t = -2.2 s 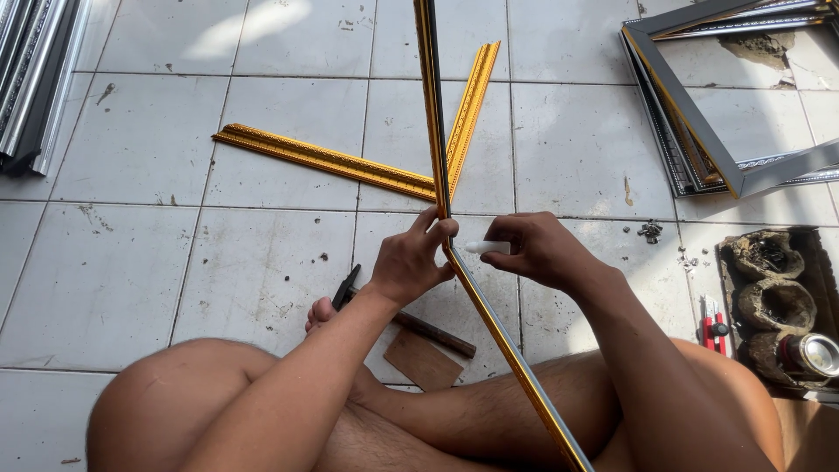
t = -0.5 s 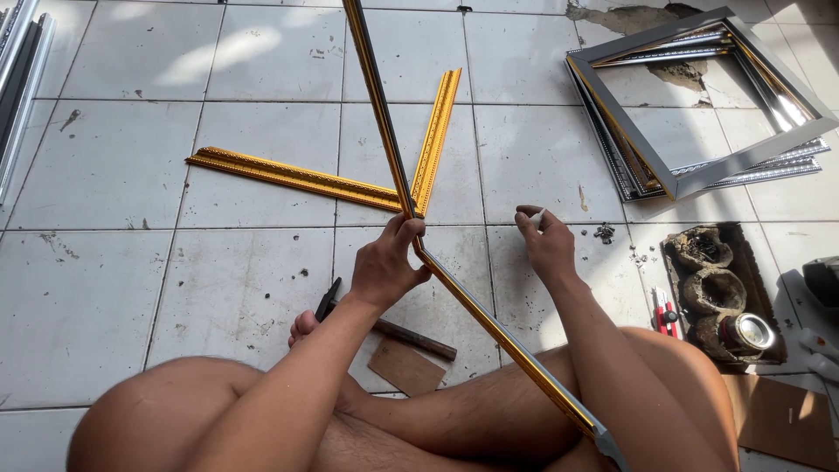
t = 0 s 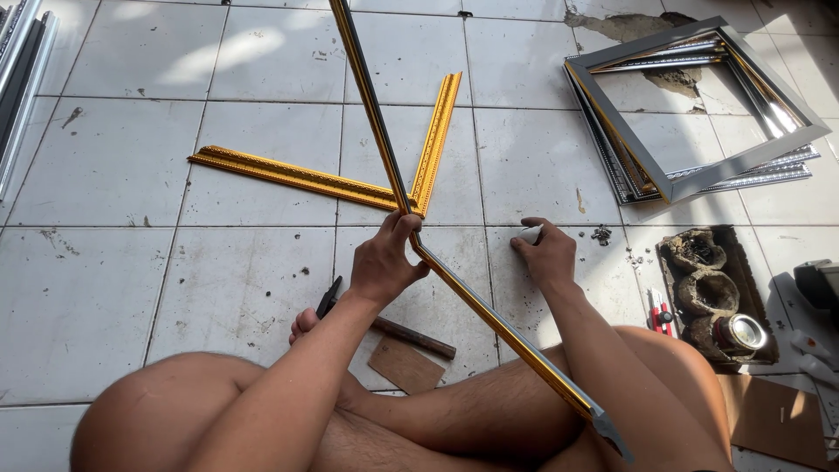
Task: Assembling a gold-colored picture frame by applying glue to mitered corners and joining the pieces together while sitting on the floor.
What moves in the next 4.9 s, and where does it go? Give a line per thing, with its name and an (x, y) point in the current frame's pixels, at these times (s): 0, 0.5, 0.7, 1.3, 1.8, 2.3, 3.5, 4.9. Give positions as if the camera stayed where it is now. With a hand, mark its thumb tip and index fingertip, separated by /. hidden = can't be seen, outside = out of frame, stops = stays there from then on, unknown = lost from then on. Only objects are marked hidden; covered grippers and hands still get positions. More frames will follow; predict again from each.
gold L-shaped frame half: (416, 243) (413, 237) (421, 243) (456, 247) (454, 250) (454, 245) (491, 216) (424, 248)
left hand: (424, 260)/(418, 231) (424, 252)/(409, 221) (439, 251)/(414, 216) (430, 215)/(422, 220) (431, 215)/(419, 221) (425, 216)/(412, 224) (435, 190)/(417, 189) (396, 222)/(385, 217)
right hand: (514, 243)/(528, 223) (465, 273)/(465, 223) (443, 254)/(436, 229) (498, 182)/(474, 199) (490, 191)/(469, 209) (464, 201)/(443, 220) (509, 194)/(500, 183) (517, 225)/(517, 222)

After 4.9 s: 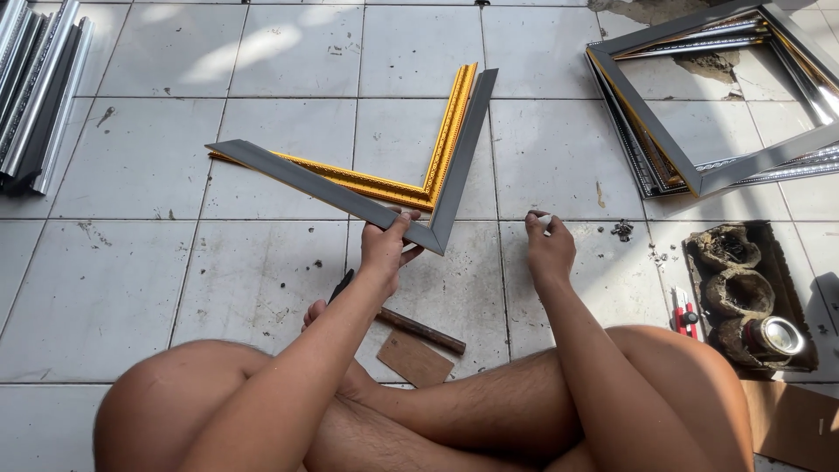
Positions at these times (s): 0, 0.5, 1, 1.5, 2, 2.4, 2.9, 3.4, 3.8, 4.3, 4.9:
gold L-shaped frame half: (437, 243) (432, 248) (433, 249) (433, 248) (430, 250) (429, 250) (436, 241) (444, 240) (486, 233) (487, 218) (472, 235)
gold L-shaped frame half: (429, 201) (429, 201) (429, 201) (429, 201) (429, 201) (429, 201) (429, 201) (429, 201) (429, 201) (422, 210) (303, 252)
small white glue bottle: (544, 223) (454, 253) (455, 254) (454, 254) (452, 256) (451, 257) (538, 222) (542, 240) stops
left hand: (408, 216)/(398, 210) (399, 224)/(386, 224) (402, 226)/(390, 225) (401, 227)/(390, 226) (398, 226)/(389, 226) (398, 227)/(387, 227) (400, 219)/(392, 227) (407, 217)/(398, 220) (477, 231)/(487, 205) (437, 217)/(424, 179) (344, 239)/(345, 217)
right hand: (533, 220)/(533, 217) (446, 264)/(452, 256) (443, 262)/(450, 256) (441, 262)/(449, 258) (440, 265)/(448, 263) (440, 265)/(447, 264) (533, 228)/(543, 221) (550, 255)/(573, 239) (477, 236)/(487, 220) (529, 203)/(534, 187) (508, 207)/(499, 186)

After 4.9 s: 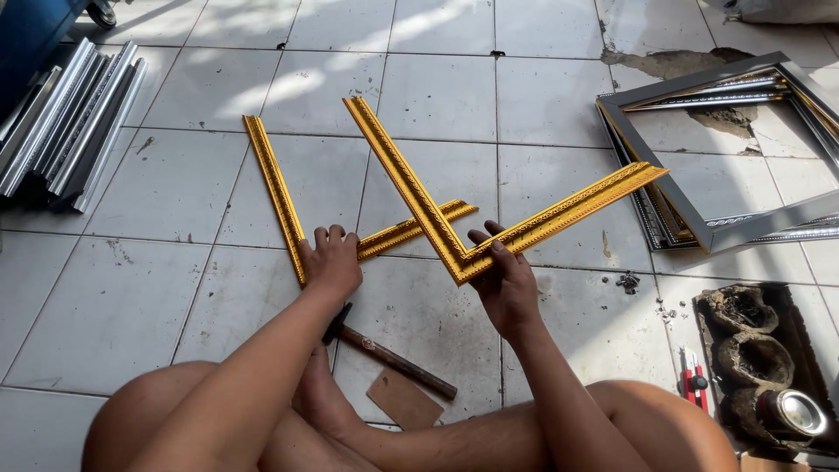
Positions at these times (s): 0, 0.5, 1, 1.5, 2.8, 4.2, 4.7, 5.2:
gold L-shaped frame half: (463, 269) (474, 288) (502, 177) (488, 141) (463, 109) (439, 111) (434, 112) (433, 109)
gold L-shaped frame half: (311, 274) (241, 271) (241, 271) (237, 262) (268, 263) (258, 283) stops
left hand: (347, 264)/(351, 243) (246, 214)/(277, 247) (310, 221)/(322, 234) (402, 261)/(426, 230) (428, 299)/(422, 278) (427, 301)/(423, 279) (429, 299)/(437, 273) (428, 297)/(434, 276)
right hand: (497, 245)/(492, 224) (485, 241)/(459, 239) (494, 237)/(446, 249) (442, 253)/(422, 273) (449, 276)/(462, 284) (446, 270)/(455, 285) (444, 274)/(454, 289) (451, 285)/(453, 311)

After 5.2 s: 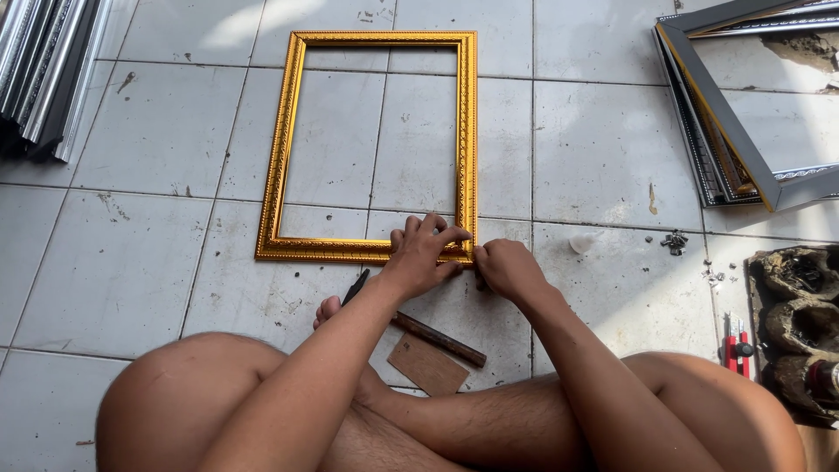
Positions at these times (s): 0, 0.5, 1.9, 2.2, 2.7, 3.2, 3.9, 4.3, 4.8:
small white glue bottle: (581, 244) hidden (502, 279) (502, 280) (504, 279) (503, 280) (574, 227) (588, 237) (584, 236)
right hand: (481, 250)/(483, 277) (524, 234)/(519, 256) (502, 293)/(515, 288) (503, 294)/(515, 287) (502, 293)/(516, 287) (502, 291)/(512, 285) (561, 235)/(574, 225) (571, 240)/(599, 217) (487, 266)/(483, 247)

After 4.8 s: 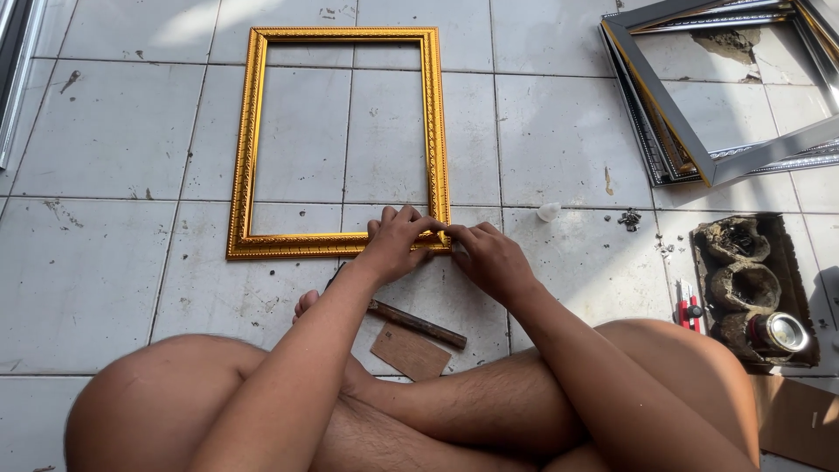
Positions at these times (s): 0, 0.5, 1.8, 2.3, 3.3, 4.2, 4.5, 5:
gold L-shaped frame half: (429, 35) (422, 26) (421, 24) (421, 24) (476, 84) (456, 244) (455, 239) (349, 250)
gold L-shaped frame half: (237, 248) (228, 232) (224, 228) (224, 228) (193, 97) (215, 93) (226, 81) outside
left hand: (428, 250)/(438, 231) (419, 237)/(427, 218) (430, 245)/(441, 218) (356, 178)/(381, 208) (292, 182)/(260, 159) (336, 106)/(309, 69) (434, 90)/(400, 67) (456, 129)/(458, 102)
right hand: (458, 253)/(453, 234) (459, 274)/(461, 249) (498, 201)/(479, 234) (487, 205)/(474, 231) (468, 219)/(454, 249) (458, 258)/(465, 276) (457, 255)/(468, 266) (474, 202)/(475, 222)

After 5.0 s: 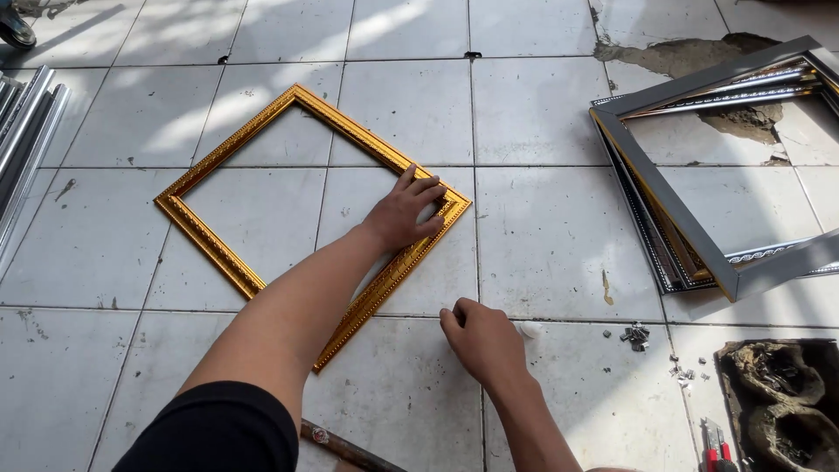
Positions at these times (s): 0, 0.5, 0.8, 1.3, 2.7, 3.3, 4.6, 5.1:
gold L-shaped frame half: (316, 361) (180, 401) (168, 400) (168, 400) (171, 390) stops
gold L-shaped frame half: (296, 93) (345, 128) (345, 136) (345, 136) (355, 118) stops
hammer with wooden handle: (343, 448) (343, 448) (362, 455) outside outside stops
left hand: (440, 220)/(444, 190) (411, 333)/(409, 320) (384, 444)/(391, 403) outside/(398, 471) (405, 355)/(412, 319) (405, 359)/(410, 313) (405, 358)/(413, 315) (406, 359)/(412, 321)
right hand: (450, 314)/(454, 333) (456, 331)/(460, 338) (457, 337)/(461, 339) (449, 337)/(452, 334) (425, 332)/(431, 330) stops

